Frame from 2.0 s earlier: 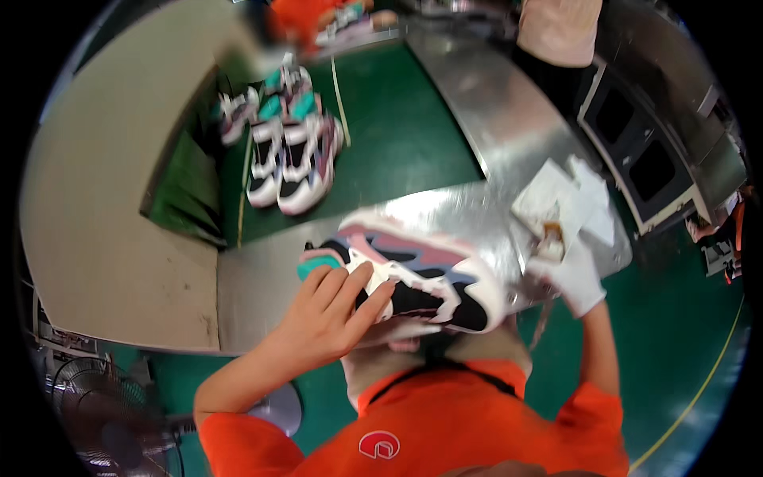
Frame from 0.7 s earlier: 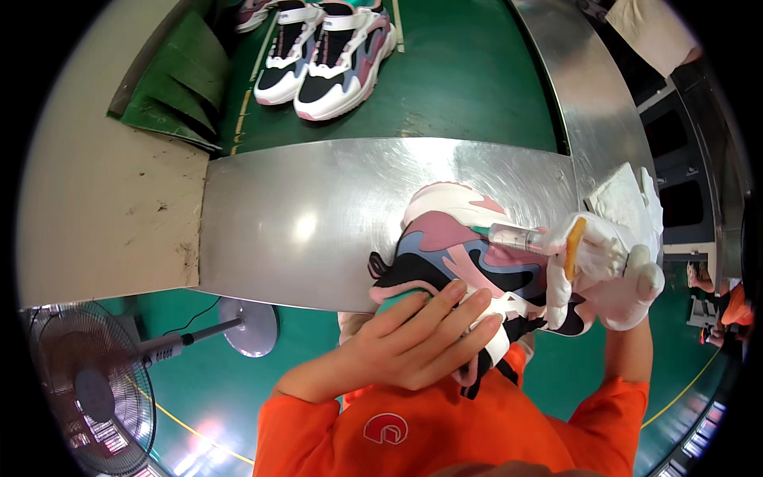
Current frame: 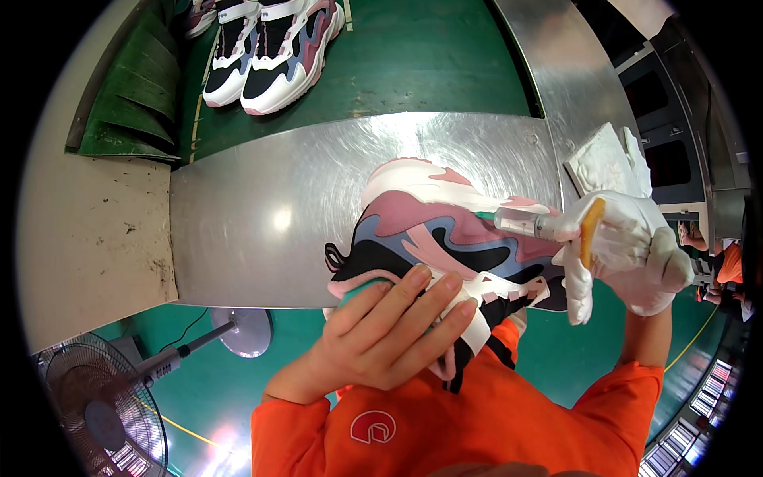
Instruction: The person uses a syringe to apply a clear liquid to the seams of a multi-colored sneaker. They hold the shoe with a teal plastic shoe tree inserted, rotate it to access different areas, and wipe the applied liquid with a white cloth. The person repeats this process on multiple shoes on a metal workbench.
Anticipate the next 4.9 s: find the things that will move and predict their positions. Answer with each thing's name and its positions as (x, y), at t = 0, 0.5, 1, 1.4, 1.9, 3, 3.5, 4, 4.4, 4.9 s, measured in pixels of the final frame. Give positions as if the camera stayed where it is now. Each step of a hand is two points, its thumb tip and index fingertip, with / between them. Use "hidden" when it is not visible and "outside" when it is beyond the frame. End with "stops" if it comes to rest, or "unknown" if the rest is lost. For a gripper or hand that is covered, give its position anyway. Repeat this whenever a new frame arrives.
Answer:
multi-colored sneaker with teal shoe tree: (444, 253) (456, 252) (468, 254) (475, 255) (485, 256) (477, 252) (484, 247) (492, 251) (504, 253) (531, 233)
syringe with teal tip: (534, 223) (554, 228) (574, 237) (582, 240) (605, 253) (603, 263) (599, 274) (603, 284) (617, 291) (593, 271)
left hand: (442, 334)/(462, 301) (443, 315)/(459, 303) (439, 312)/(459, 301) (437, 307)/(461, 293) (433, 307)/(456, 292) (452, 325)/(447, 302) (461, 322)/(457, 300) (468, 322)/(463, 301) (476, 320)/(478, 293) (494, 285)/(502, 219)
right hand: (665, 255)/(575, 222) (693, 275)/(587, 227) (701, 287)/(609, 232) (683, 273)/(645, 275) (697, 296)/(621, 254) (662, 312)/(607, 262) (644, 329)/(597, 277) (646, 340)/(602, 284) (645, 351)/(600, 293) (578, 360)/(586, 287)

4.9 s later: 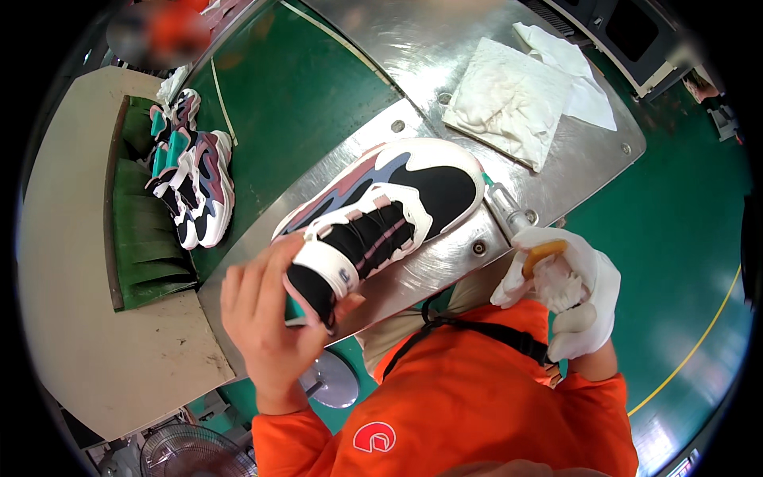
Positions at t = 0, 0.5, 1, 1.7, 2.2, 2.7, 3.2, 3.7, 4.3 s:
multi-colored sneaker with teal shoe tree: (376, 221) (363, 190) (348, 178) (376, 211) (375, 238) (377, 233) (381, 231) (385, 230) (386, 240)
syringe with teal tip: (510, 212) (495, 195) (493, 189) (563, 172) (552, 158) (537, 189) (531, 192) (542, 202) (517, 119)
left hand: (356, 294)/(296, 242) (307, 218)/(281, 177) (288, 164)/(269, 164) (347, 268)/(295, 225) (346, 314)/(302, 285) (354, 309)/(294, 269) (353, 302)/(298, 269) (362, 304)/(305, 267) (373, 316)/(325, 280)
right hand: (526, 353)/(514, 239) (501, 340)/(519, 286) (501, 345)/(515, 296) (534, 318)/(561, 194) (517, 275)/(547, 178) (641, 279)/(549, 201) (645, 287)/(543, 207) (641, 289)/(558, 220) (491, 266)/(517, 152)

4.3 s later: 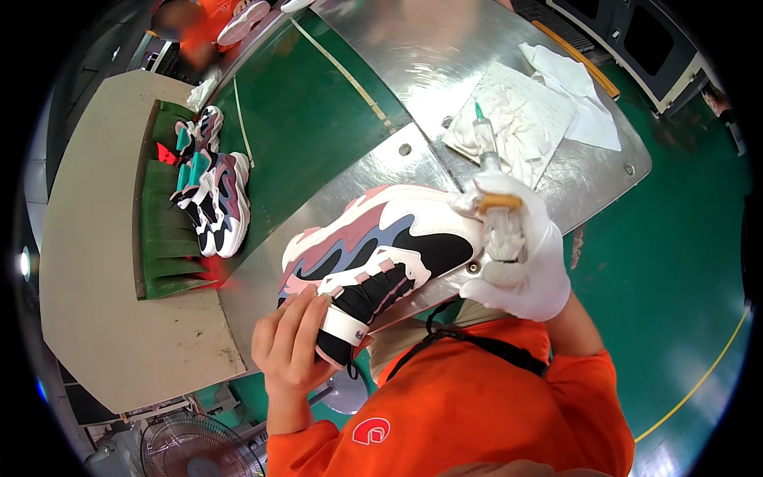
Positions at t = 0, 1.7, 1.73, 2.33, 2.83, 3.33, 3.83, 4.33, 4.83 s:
multi-colored sneaker with teal shoe tree: (372, 262) (265, 326) (266, 321) (281, 308) (275, 299) (311, 282) (362, 271) (370, 267) (379, 267)
syringe with teal tip: (488, 149) (524, 128) (528, 131) (354, 166) (288, 185) (292, 226) (363, 237) (407, 242) (473, 257)
left hand: (360, 330)/(315, 296) (214, 307)/(179, 240) (219, 301)/(186, 234) (229, 270)/(223, 190) (232, 263)/(217, 188) (233, 251)/(228, 196) (254, 241)/(265, 198) (251, 236)/(261, 196) (249, 233)/(257, 196)
right hand: (462, 291)/(486, 182) (502, 178)/(513, 116) (508, 180)/(516, 124) (706, 317)/(471, 155) (713, 338)/(298, 163) (503, 323)/(323, 206) (474, 327)/(392, 217) (569, 324)/(438, 242) (589, 325)/(515, 242)

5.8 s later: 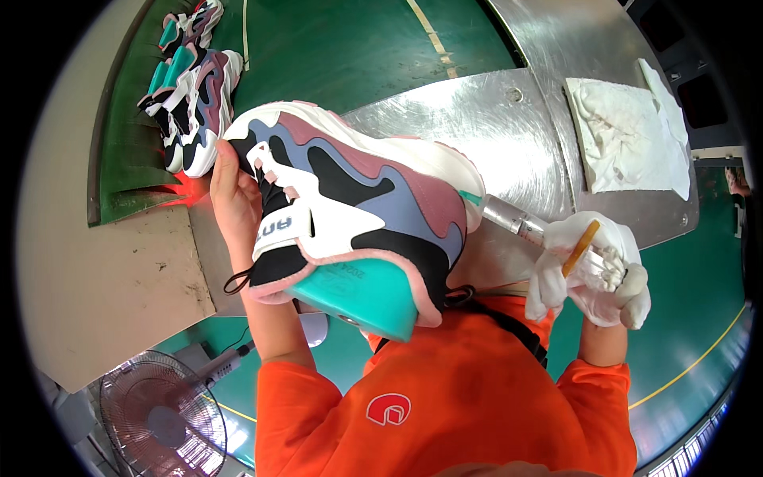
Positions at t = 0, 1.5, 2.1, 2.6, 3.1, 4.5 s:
multi-colored sneaker with teal shoe tree: (352, 215) (336, 230) (349, 224) (370, 232) (410, 238) (370, 206)
syringe with teal tip: (519, 222) (497, 205) (504, 205) (516, 210) (522, 219) (605, 171)
left hand: (223, 144)/(243, 142) (269, 299)/(285, 282) (288, 300)/(313, 282) (333, 334)/(355, 315) (416, 359)/(419, 326) (349, 231)/(290, 149)
right hand: (638, 333)/(540, 238) (544, 345)/(531, 276) (542, 324)/(515, 232) (544, 320)/(516, 224) (548, 319)/(525, 229) (559, 237)/(590, 179)

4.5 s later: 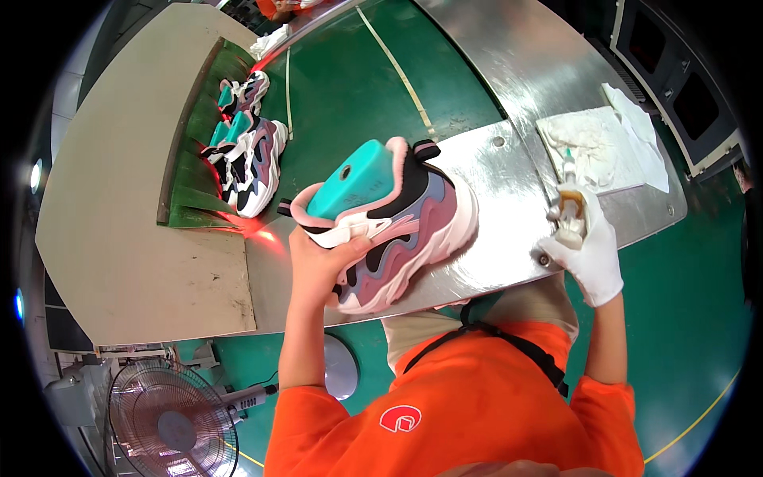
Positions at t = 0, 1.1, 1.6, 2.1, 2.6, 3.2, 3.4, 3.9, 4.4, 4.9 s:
multi-colored sneaker with teal shoe tree: (387, 227) (315, 116) (307, 124) (295, 135) (307, 126) (296, 124) (304, 121) (294, 130) (299, 139) (299, 139)
syringe with teal tip: (570, 181) (615, 188) (523, 140) (372, 99) (417, 83) (594, 124) (591, 131) (433, 95) (510, 98) (554, 113)
left hand: (371, 238)/(332, 188) (302, 117)/(301, 118) (333, 142)/(335, 131) (337, 137)/(338, 127) (339, 136)/(337, 127) (374, 135)/(341, 121) (374, 139)/(340, 120) (324, 131)/(310, 130) (445, 165)/(423, 122) (421, 149)/(413, 120)
right hand: (542, 244)/(561, 192) (576, 214)/(608, 182) (504, 191)/(518, 137) (364, 146)/(371, 101) (407, 133)/(416, 87) (560, 163)/(586, 126) (557, 163)/(584, 124) (429, 149)/(432, 96) (493, 133)/(502, 82) (597, 151)/(612, 121)

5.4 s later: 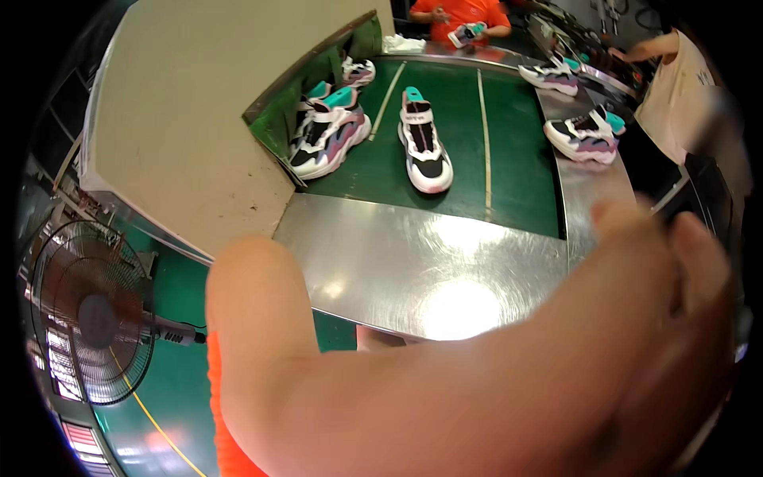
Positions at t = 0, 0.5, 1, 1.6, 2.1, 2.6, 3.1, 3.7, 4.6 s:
syringe with teal tip: (612, 289) (623, 313) (619, 307) (614, 311) (618, 300) (619, 302) (619, 300) (570, 296) (487, 262)
multi-colored sneaker with teal shoe tree: (584, 137) (584, 137) (584, 137) (609, 162) (506, 251) (527, 289) (511, 292) (475, 308) (463, 300)
left hand: (528, 383)/(563, 374) (615, 449)/(639, 425) (560, 202)/(562, 185) (609, 169)/(601, 144) (495, 265)/(491, 216) (486, 320)/(509, 273) (467, 277)/(503, 232) (447, 336)/(462, 323) (465, 329)/(474, 321)
right hand: (600, 323)/(628, 311) (601, 326)/(629, 313) (576, 319)/(608, 304) (571, 322)/(598, 312) (584, 306)/(604, 298) (580, 303)/(607, 296) (581, 311)/(608, 297) (628, 327)/(583, 300) (574, 248)/(506, 275)

